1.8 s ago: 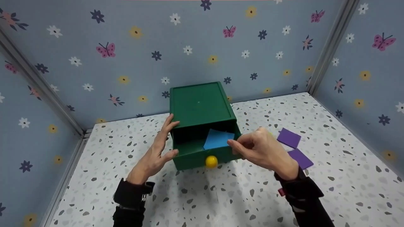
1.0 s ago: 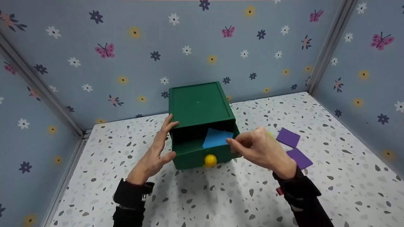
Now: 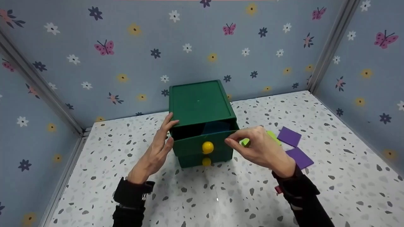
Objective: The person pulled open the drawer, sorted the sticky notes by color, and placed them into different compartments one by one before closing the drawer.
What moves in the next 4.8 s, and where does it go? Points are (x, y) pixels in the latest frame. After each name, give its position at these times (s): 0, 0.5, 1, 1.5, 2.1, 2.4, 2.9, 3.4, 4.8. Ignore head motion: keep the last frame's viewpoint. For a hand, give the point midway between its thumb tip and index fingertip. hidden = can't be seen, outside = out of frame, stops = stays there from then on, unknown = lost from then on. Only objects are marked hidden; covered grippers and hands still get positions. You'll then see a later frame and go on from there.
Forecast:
green drawer with yellow knob: (206, 143) (205, 138) (204, 136) (204, 133) stops
green drawer with yellow knob: (205, 156) (205, 156) (205, 156) (205, 156) (205, 156) (205, 156) (203, 148) (203, 153) (209, 166)
right hand: (222, 141) (222, 143) (223, 145) (221, 145) (215, 148) (207, 151) (200, 153) (201, 158) (234, 145)

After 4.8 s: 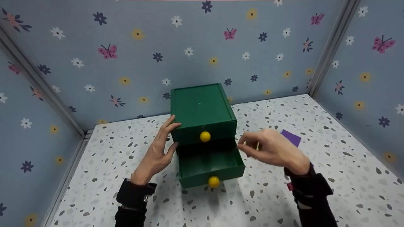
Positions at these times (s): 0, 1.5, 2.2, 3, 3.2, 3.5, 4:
lime green sticky note pad: (258, 146) (251, 147) (251, 146) (250, 144) (251, 141) (253, 138) (249, 140)
right hand: (235, 147) (247, 143) (249, 146) (246, 140) (246, 136) (248, 135) (244, 138)

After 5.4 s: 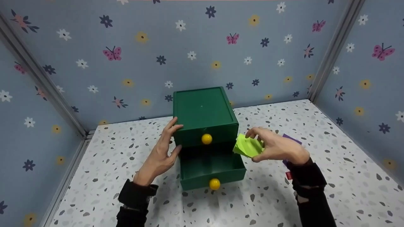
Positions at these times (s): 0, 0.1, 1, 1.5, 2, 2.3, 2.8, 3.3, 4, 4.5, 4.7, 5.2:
lime green sticky note pad: (248, 146) (248, 146) (248, 149) (248, 151) (235, 157) (230, 158) (224, 157) (217, 159) (223, 165) stops
right hand: (245, 146) (245, 146) (245, 151) (246, 154) (235, 160) (229, 161) (225, 161) (219, 162) (226, 152) (227, 152) (228, 150) (233, 147)

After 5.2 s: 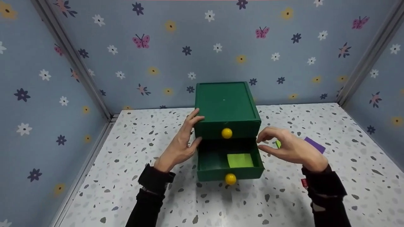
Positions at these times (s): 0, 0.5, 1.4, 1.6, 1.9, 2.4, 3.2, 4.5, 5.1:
right hand: (253, 144) (265, 136) (267, 139) (267, 141) (268, 142) (268, 145) (269, 150) (273, 149) (273, 149)

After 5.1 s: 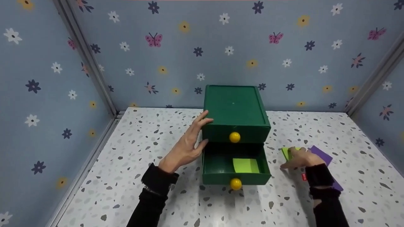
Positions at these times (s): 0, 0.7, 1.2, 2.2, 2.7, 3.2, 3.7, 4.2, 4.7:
lime green sticky note pad: (288, 153) (290, 154) (288, 154) (291, 141) (290, 151) (262, 158) (241, 159) (233, 158) (225, 164)
right hand: (279, 157) (283, 154) (286, 154) (286, 141) (284, 154) (259, 165) (236, 163) (227, 159) (226, 158)

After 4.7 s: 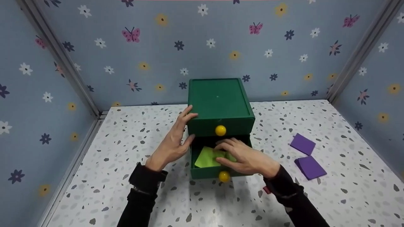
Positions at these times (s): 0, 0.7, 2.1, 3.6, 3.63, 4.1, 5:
green drawer with yellow knob: (220, 166) (220, 166) (220, 166) (220, 164) (220, 164) (219, 162) (215, 150)
right hand: (211, 152) (236, 144) (262, 139) (219, 184) (218, 183) (218, 177) (214, 156)

